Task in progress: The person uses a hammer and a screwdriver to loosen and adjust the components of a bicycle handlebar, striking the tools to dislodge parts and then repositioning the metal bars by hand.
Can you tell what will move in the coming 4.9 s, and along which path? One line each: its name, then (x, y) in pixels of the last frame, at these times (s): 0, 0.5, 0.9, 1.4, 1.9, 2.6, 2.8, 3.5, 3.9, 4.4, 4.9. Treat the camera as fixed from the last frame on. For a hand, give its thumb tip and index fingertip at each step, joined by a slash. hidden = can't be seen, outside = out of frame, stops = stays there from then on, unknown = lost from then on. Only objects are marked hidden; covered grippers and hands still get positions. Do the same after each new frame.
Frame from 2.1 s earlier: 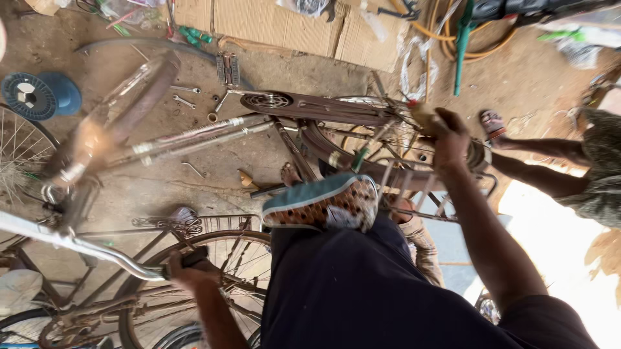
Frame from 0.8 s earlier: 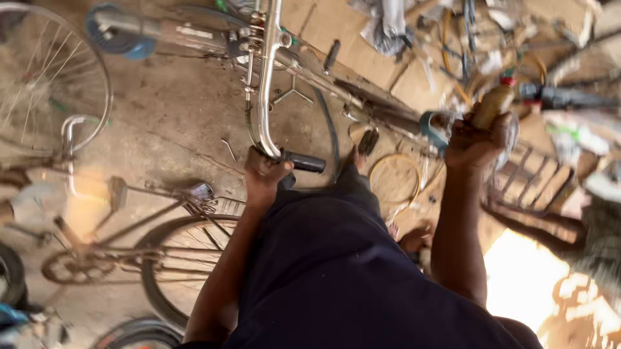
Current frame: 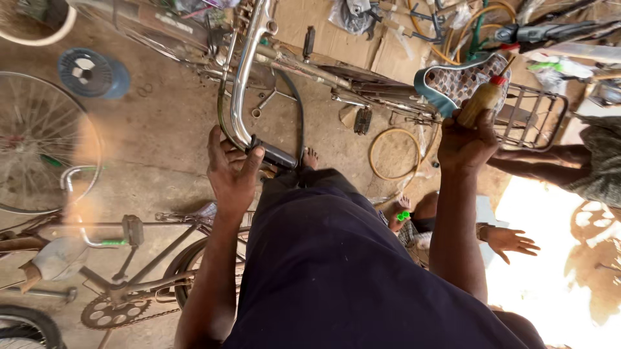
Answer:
old brown bicycle with chrome handlebar and patterned saddle: (325, 78) (303, 238) stops
small oil bottle with red cap: (482, 101) (359, 143) (353, 165) (315, 213) (272, 267) (153, 201) (144, 169) hidden hidden hidden hidden
left hand: (259, 151)/(221, 127) (241, 201)/(232, 191) (324, 270)/(326, 260) (364, 264)/(369, 246) (273, 285)/(262, 258) (162, 202)/(149, 195) (153, 174)/(133, 167) (108, 117)/(75, 113) (214, 209)/(206, 207) (213, 143)/(204, 139) (251, 139)/(245, 135)
right hand: (488, 113)/(481, 101) (366, 156)/(359, 137) (359, 178)/(356, 158) (347, 244)/(347, 226) (275, 282)/(275, 253) (293, 245)/(298, 232) (298, 247)/(302, 235) (305, 241)/(311, 230) (300, 235)/(306, 224) (368, 218)/(370, 211) (397, 222)/(405, 219)

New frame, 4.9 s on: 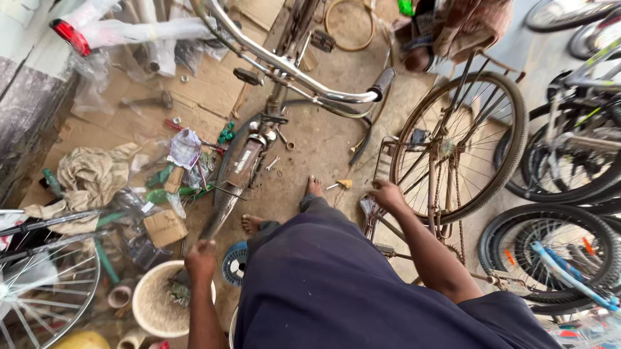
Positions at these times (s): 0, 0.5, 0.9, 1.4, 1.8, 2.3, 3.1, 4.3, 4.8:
old brown bicycle with chrome handlebar and patterned saddle: (289, 53) (289, 53) (301, 81) (267, 84) (258, 81) (256, 83) (260, 71) hidden (367, 117)
left hand: (214, 237)/(209, 239) (311, 164)/(305, 159) (317, 112)/(316, 110) (320, 125)/(323, 123) (328, 133)/(328, 127) (320, 128)/(318, 125) (334, 127)/(328, 123) unknown
right hand: (367, 189)/(372, 181) (410, 258)/(414, 255) (373, 165)/(380, 145) (340, 142)/(327, 133) (341, 134)/(339, 128) (333, 124)/(337, 122) (347, 133)/(341, 128) (347, 304)/(345, 302) (298, 340)/(299, 336)

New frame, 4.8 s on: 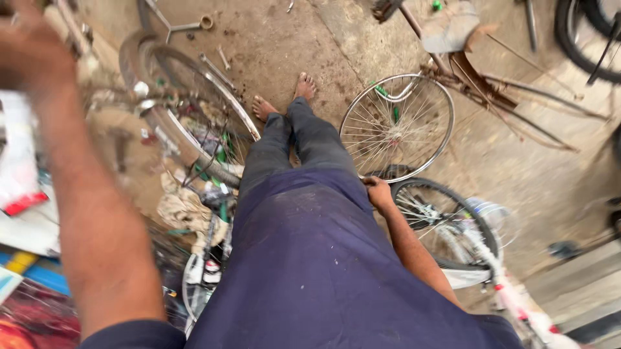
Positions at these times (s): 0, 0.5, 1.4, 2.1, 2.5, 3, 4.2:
old brown bicycle with chrome handlebar and patterned saddle: (82, 48) (73, 55) (52, 70) (130, 221) stops
right hand: (362, 184)/(362, 180) (391, 211)/(393, 205) (382, 187)/(381, 181) (375, 107)/(366, 104) (315, 104)/(312, 99) (287, 126)/(284, 122) (197, 172)/(197, 170)

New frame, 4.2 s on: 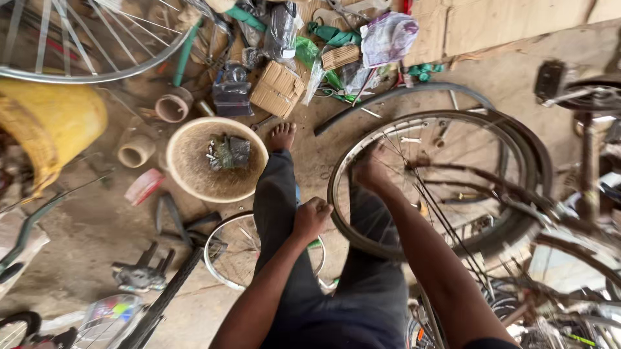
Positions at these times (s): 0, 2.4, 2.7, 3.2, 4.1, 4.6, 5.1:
heavy hammer with wooden handle: hidden (421, 17) (358, 124) (487, 279) outside outside outside
long screwdriver with green handle: hidden (332, 209) (314, 232) (456, 294) outside outside outside
left hand: (332, 208)/(327, 209) (342, 208)/(337, 209) (327, 225)/(322, 229) (480, 299)/(488, 287) outside outside outside
right hand: (354, 178)/(353, 173) (417, 9)/outside (363, 148)/(360, 145) (485, 332)/(519, 318) outside outside outside

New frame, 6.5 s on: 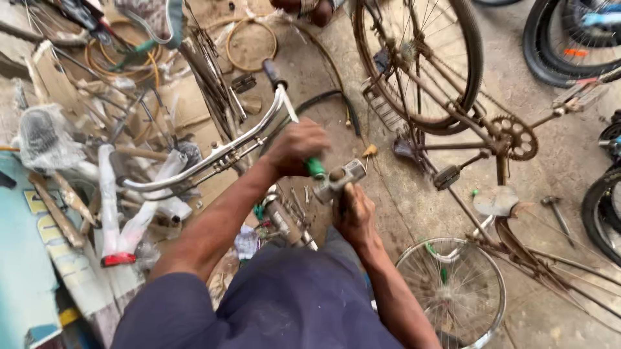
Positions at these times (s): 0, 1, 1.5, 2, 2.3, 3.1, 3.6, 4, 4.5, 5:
heavy hammer with wooden handle: (341, 184) (410, 189) (405, 205) (400, 206) (397, 209) (391, 211) (391, 216) (388, 212) (387, 215) (394, 213)
long screwdriver with green handle: (304, 141) (264, 90) (342, 163) (343, 165) (336, 168) (328, 179) (333, 175) (333, 177) (337, 170) (338, 171)
left hand: (325, 161)/(329, 154) (281, 71)/(283, 76) (358, 178)/(352, 181) (359, 186)/(352, 185) (349, 190)/(342, 187) (345, 206)/(342, 200) (348, 199)/(343, 197) (352, 196)/(344, 197) (357, 184)/(346, 190) (363, 193)/(350, 191)
right hand: (335, 191)/(338, 182) (383, 208)/(433, 181) (380, 222)/(429, 188) (377, 225)/(424, 191) (376, 225)/(420, 192) (370, 226)/(413, 198) (373, 232)/(413, 202) (373, 228)/(410, 199) (371, 231)/(406, 201) (377, 228)/(415, 199)

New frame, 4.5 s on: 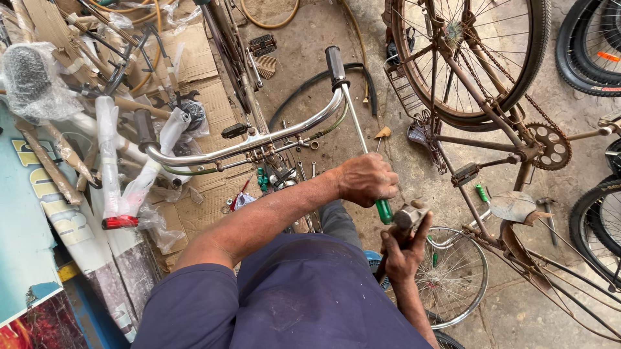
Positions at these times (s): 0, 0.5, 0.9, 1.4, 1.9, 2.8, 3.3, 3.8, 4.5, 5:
heavy hammer with wooden handle: (408, 222) (417, 222) (426, 222) (473, 271) (430, 234) (440, 273) (466, 256) (457, 224) (443, 227) (403, 205)
long screwdriver with green handle: (370, 165) (372, 167) (384, 164) (398, 154) (396, 155) (383, 144) outside (364, 167) (365, 151) (372, 142)
left hand: (387, 184)/(374, 188) (392, 195)/(379, 191) (413, 186)/(391, 187) (428, 170)/(414, 177) (416, 169)/(404, 174) (406, 160)/(401, 166) (317, 29)/(320, 35) (394, 181)/(388, 186) (393, 171)/(383, 173) (402, 166)/(391, 165)
right hand: (387, 233)/(432, 213) (394, 233)/(444, 215) (403, 232)/(453, 214) (420, 242)/(450, 241) (404, 220)/(440, 217) (404, 259)/(440, 255) (431, 252)/(498, 248) (426, 235)/(488, 224) (414, 238)/(470, 227) (389, 222)/(412, 217)

